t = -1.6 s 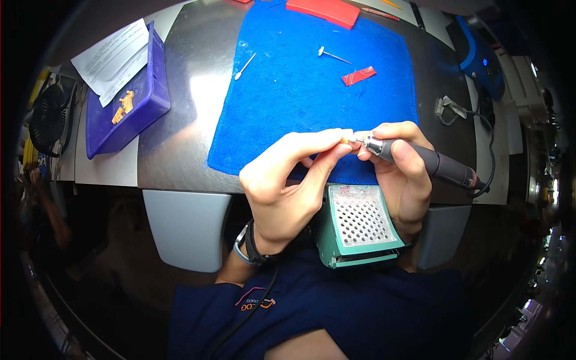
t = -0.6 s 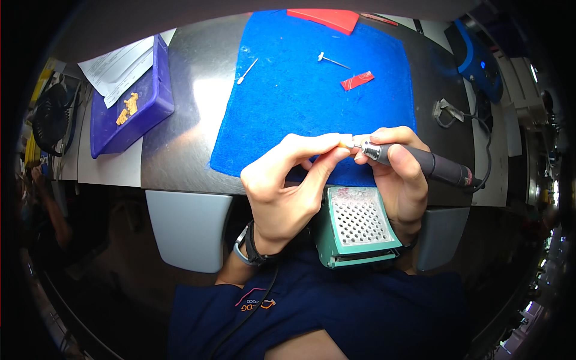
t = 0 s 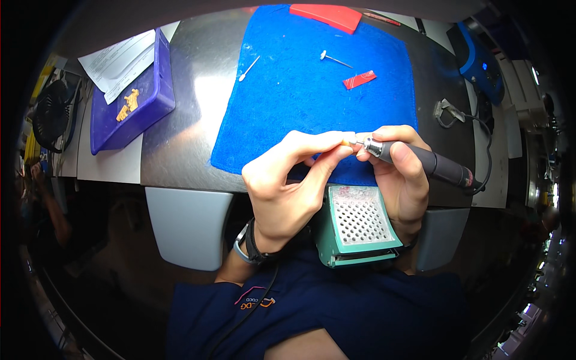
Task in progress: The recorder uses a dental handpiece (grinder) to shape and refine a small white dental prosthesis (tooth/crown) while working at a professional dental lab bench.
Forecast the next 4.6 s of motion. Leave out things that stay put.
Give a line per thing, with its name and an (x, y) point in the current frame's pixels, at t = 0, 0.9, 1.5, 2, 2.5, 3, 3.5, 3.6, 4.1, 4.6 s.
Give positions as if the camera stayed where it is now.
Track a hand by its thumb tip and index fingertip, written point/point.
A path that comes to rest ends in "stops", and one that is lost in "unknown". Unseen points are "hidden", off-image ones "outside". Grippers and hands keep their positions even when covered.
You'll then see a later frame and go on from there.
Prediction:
left hand: (338, 148)/(338, 133) (337, 149)/(333, 139) (338, 148)/(332, 131) (338, 146)/(339, 124) (335, 148)/(339, 129) (332, 150)/(331, 142) (333, 151)/(330, 143) (334, 151)/(328, 144) (335, 151)/(324, 145) (337, 153)/(334, 143)

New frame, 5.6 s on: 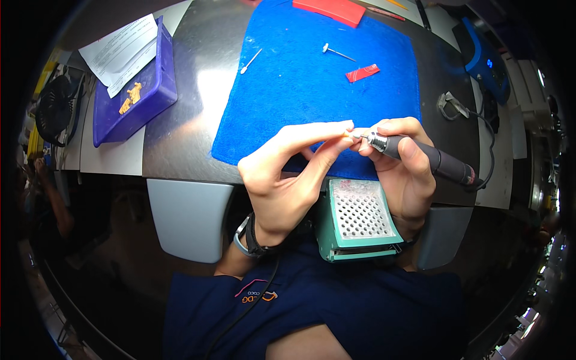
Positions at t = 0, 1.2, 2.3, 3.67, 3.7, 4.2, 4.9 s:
left hand: (335, 141)/(331, 125) (339, 146)/(332, 137) (340, 148)/(333, 139) (344, 143)/(338, 122) (344, 144)/(338, 121) (343, 147)/(339, 125) (340, 147)/(336, 131)

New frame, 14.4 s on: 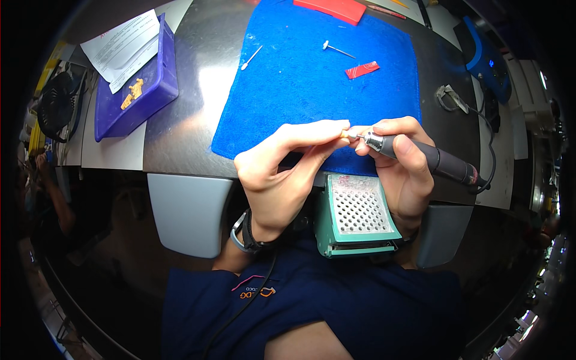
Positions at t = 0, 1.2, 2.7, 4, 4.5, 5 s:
left hand: (330, 141)/(329, 129) (330, 142)/(330, 133) (338, 140)/(335, 120) (338, 141)/(333, 123) (336, 137)/(335, 117) (332, 139)/(329, 123)

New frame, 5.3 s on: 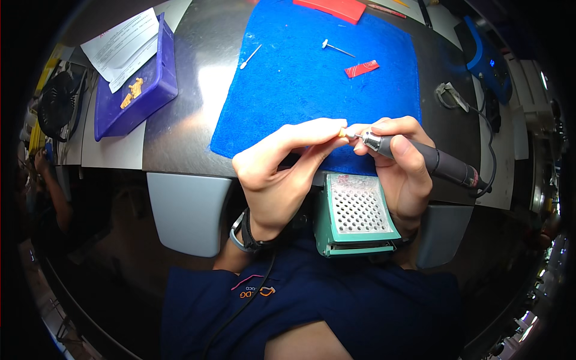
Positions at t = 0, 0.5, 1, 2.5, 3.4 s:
left hand: (333, 139)/(331, 123) (331, 141)/(330, 127) (331, 138)/(327, 120) (335, 143)/(329, 132) (334, 144)/(325, 134)

